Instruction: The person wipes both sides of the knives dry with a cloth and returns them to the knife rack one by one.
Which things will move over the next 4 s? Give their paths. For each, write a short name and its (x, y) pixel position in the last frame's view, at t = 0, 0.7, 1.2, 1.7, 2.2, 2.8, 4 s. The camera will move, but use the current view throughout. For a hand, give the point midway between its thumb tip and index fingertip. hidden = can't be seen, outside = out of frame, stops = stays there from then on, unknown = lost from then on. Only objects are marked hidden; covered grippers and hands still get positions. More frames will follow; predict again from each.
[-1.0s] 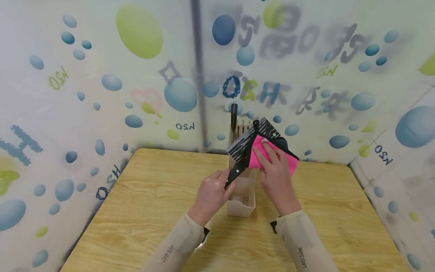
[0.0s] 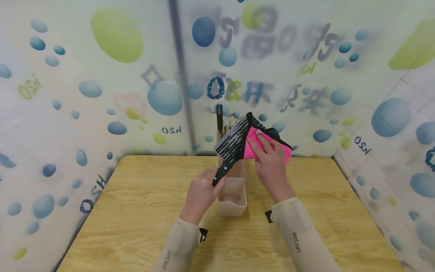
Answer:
pink cloth with black trim: (266, 145) (270, 143) (273, 137) (272, 138) (267, 144) (258, 149) (262, 145)
right hand: (250, 146) (253, 143) (257, 135) (256, 137) (248, 143) (237, 150) (243, 144)

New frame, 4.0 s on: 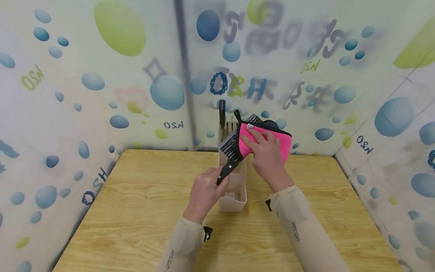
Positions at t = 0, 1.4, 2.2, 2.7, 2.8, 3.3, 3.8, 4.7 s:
pink cloth with black trim: (264, 142) (265, 144) (252, 152) (256, 150) (255, 150) (252, 152) (251, 153) (247, 152)
right hand: (246, 141) (246, 141) (233, 146) (239, 143) (239, 143) (231, 153) (229, 156) (230, 156)

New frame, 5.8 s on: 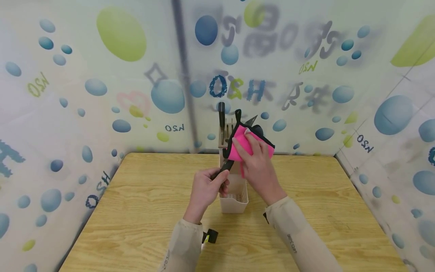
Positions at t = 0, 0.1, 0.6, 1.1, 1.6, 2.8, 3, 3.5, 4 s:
black striped cleaver: (234, 150) (234, 150) (233, 149) (233, 149) (237, 149) (242, 152) (243, 152) (243, 152) (239, 153)
pink cloth with black trim: (248, 146) (248, 145) (242, 148) (238, 149) (239, 148) (254, 136) (254, 133) (255, 131) (249, 138)
right hand: (235, 148) (235, 147) (230, 151) (231, 151) (237, 148) (252, 132) (253, 128) (253, 126) (244, 135)

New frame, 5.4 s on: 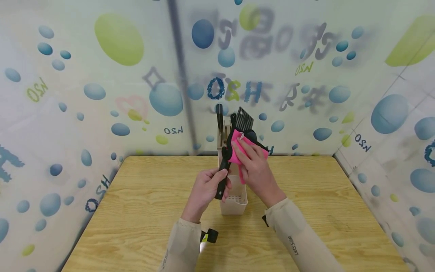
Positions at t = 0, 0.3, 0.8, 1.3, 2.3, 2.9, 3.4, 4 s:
pink cloth with black trim: (245, 150) (244, 152) (243, 155) (250, 149) (253, 135) (253, 141) (249, 148) (249, 151)
right hand: (233, 152) (233, 154) (233, 157) (239, 149) (244, 133) (242, 141) (237, 148) (237, 152)

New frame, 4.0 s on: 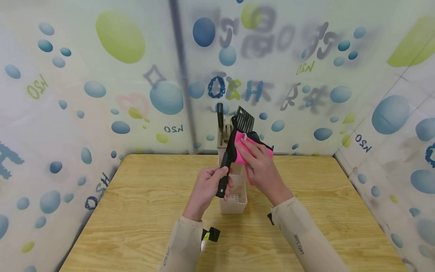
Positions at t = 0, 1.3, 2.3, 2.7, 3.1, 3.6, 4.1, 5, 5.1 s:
black striped cleaver: (236, 148) (240, 153) (236, 151) (235, 150) (236, 151) (236, 152) (235, 148) (230, 142) (231, 141)
pink cloth with black trim: (249, 150) (254, 140) (249, 150) (248, 152) (249, 153) (251, 150) (254, 147) (274, 162) (276, 164)
left hand: (226, 172) (228, 176) (226, 174) (225, 173) (226, 175) (225, 178) (223, 177) (218, 168) (217, 167)
right hand: (238, 152) (245, 138) (237, 152) (235, 155) (238, 154) (241, 148) (247, 145) (269, 160) (271, 162)

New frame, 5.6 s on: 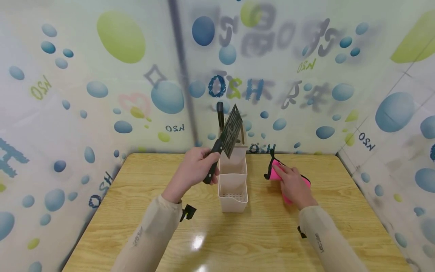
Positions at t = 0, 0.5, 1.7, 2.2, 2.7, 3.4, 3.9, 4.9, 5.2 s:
black striped cleaver: (228, 138) (228, 137) (231, 134) (234, 132) (237, 132) (239, 129) (240, 126) (240, 117) (241, 116)
pink cloth with black trim: (283, 176) (285, 184) stops
left hand: (215, 160) (215, 155) (219, 143) (223, 138) (230, 136) (226, 138) (234, 128) (239, 112) (239, 111)
right hand: (273, 172) (270, 178) (237, 181) (240, 188) (239, 188) (239, 187) (238, 184) stops

